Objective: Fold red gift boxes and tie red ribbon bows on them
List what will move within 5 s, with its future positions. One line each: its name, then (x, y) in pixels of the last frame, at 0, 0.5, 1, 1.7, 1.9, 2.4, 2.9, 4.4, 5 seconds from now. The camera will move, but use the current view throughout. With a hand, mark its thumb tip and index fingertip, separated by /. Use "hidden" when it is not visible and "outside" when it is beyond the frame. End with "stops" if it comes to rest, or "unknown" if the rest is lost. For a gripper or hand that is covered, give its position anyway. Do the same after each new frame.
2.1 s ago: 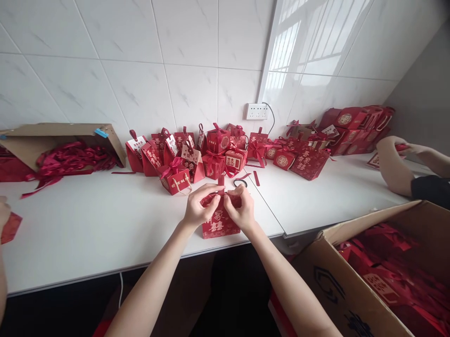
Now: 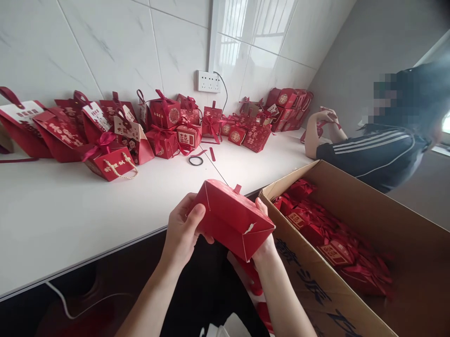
red triangular gift box with gold characters and loop: (234, 219) (218, 162) (176, 117) (142, 91) stops
red gift box with ribbon bow and handles: (212, 130) (212, 130) (212, 130) (212, 130) (212, 130) (212, 130) (208, 128) (176, 189) (177, 192)
left hand: (205, 202)/(211, 198) (185, 178)/(178, 162) (179, 188)/(184, 186) (179, 194)/(183, 193) (174, 190)/(180, 189) (167, 180)/(174, 184) (168, 181)/(176, 185) (159, 173)/(152, 186) (158, 176)/(161, 182)
right hand: (255, 196)/(228, 195) (225, 174)/(231, 170) (187, 121)/(195, 124) (152, 78)/(164, 72) (174, 96)/(179, 91) (241, 132)/(244, 133) (211, 138)/(208, 119) (178, 166)/(192, 175) (189, 172)/(197, 183)

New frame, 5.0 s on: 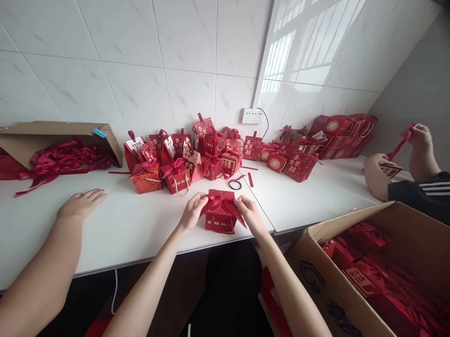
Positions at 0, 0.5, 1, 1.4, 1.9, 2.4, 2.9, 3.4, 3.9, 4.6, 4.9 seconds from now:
red gift box with ribbon bow and handles: (221, 213) (220, 212) (220, 213) (219, 215) (218, 218) (218, 218) (218, 220) (217, 217) (217, 220) (219, 224) (215, 222)
left hand: (210, 197)/(209, 202) (209, 195)/(209, 194) (214, 195)/(211, 194) (212, 193)/(209, 194) (207, 204)/(205, 203) (202, 200)/(198, 197) (211, 203)/(197, 214) (207, 204)/(205, 208) (214, 203)/(207, 210) (215, 202)/(213, 202) (204, 205)/(204, 201)
right hand: (234, 197)/(240, 208) (233, 198)/(239, 208) (233, 198)/(238, 207) (232, 200)/(237, 209) (231, 203)/(239, 212) (231, 205)/(238, 214) (233, 206)/(239, 217) (203, 235)/(204, 215) (228, 225)/(224, 227) (232, 220)/(232, 224) (224, 232)/(217, 233)

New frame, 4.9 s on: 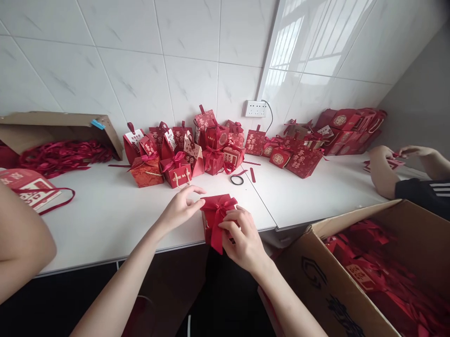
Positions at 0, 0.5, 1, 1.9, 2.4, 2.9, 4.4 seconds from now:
red gift box with ribbon bow and handles: (217, 218) (222, 216) (223, 220) (222, 221) (221, 221) (224, 215) (274, 240)
left hand: (206, 200)/(205, 196) (221, 207)/(220, 209) (222, 208)/(222, 209) (208, 197)/(195, 212) (207, 203)/(199, 217) (212, 207)/(209, 213) (257, 213)/(260, 189)
right hand: (226, 229)/(219, 229) (216, 236)/(212, 237) (238, 218)/(246, 233) (234, 191)/(241, 207) (233, 199)/(241, 212) (227, 231)/(238, 193) (270, 257)/(309, 220)

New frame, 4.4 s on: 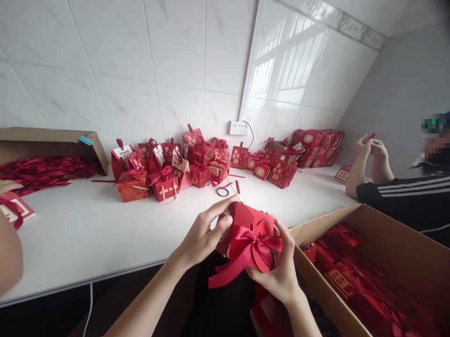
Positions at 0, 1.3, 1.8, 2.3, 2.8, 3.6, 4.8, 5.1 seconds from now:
red gift box with ribbon bow and handles: (250, 241) (248, 161) (234, 166) (238, 167) stops
red triangular gift box with gold characters and loop: (239, 157) (239, 157) (239, 157) (239, 157) (239, 158) (223, 167) (197, 215) (197, 214)
left hand: (232, 215)/(237, 195) (210, 202)/(215, 204) (210, 205)/(216, 205) (208, 205)/(214, 204) (208, 209)/(213, 206) (192, 187)/(195, 189) (194, 195)/(194, 194) (194, 195)/(199, 192)
right hand: (247, 258)/(276, 220) (244, 162)/(259, 159) (232, 166)/(241, 162) (256, 154)/(255, 156) (242, 153)/(243, 148) (230, 148)/(231, 149) (202, 195)/(200, 197) (202, 195)/(199, 196)

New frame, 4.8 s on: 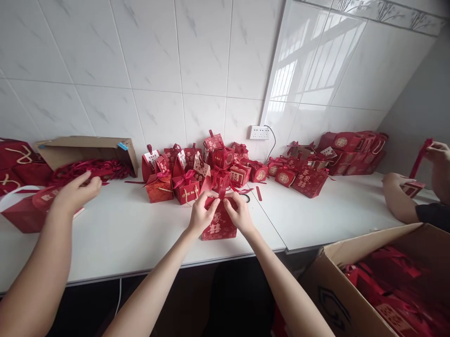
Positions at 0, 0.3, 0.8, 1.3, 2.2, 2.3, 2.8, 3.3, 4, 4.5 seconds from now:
red triangular gift box with gold characters and loop: (219, 219) (219, 218) (221, 218) (219, 219) (219, 221) (219, 219) (229, 217) (270, 248) (261, 253) (297, 292)
left hand: (218, 198)/(218, 198) (217, 198)/(222, 196) (218, 198)/(223, 192) (218, 198)/(222, 190) (218, 198)/(222, 190) (217, 197)/(222, 190) (217, 236)/(208, 207) (250, 270)/(239, 230) (259, 281)/(236, 233) (258, 306)/(249, 248)
right hand: (225, 199)/(223, 201) (225, 199)/(222, 200) (226, 200)/(223, 200) (226, 199)/(224, 201) (226, 199)/(224, 201) (227, 199)/(224, 201) (237, 219)/(239, 210) (280, 254)/(274, 241) (274, 264)/(262, 252) (302, 272)/(287, 253)

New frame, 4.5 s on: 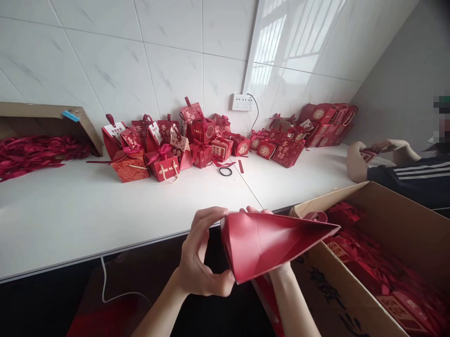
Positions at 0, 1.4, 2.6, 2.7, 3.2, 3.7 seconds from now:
red triangular gift box with gold characters and loop: (267, 243) (340, 248) outside outside outside outside
left hand: (234, 260)/(224, 212) (335, 289)/(309, 218) (354, 253)/(356, 242) (357, 267)/(362, 252) (347, 271)/(351, 265) (346, 269)/(352, 266)
right hand: (274, 228)/(262, 214) (334, 251)/(309, 254) unknown

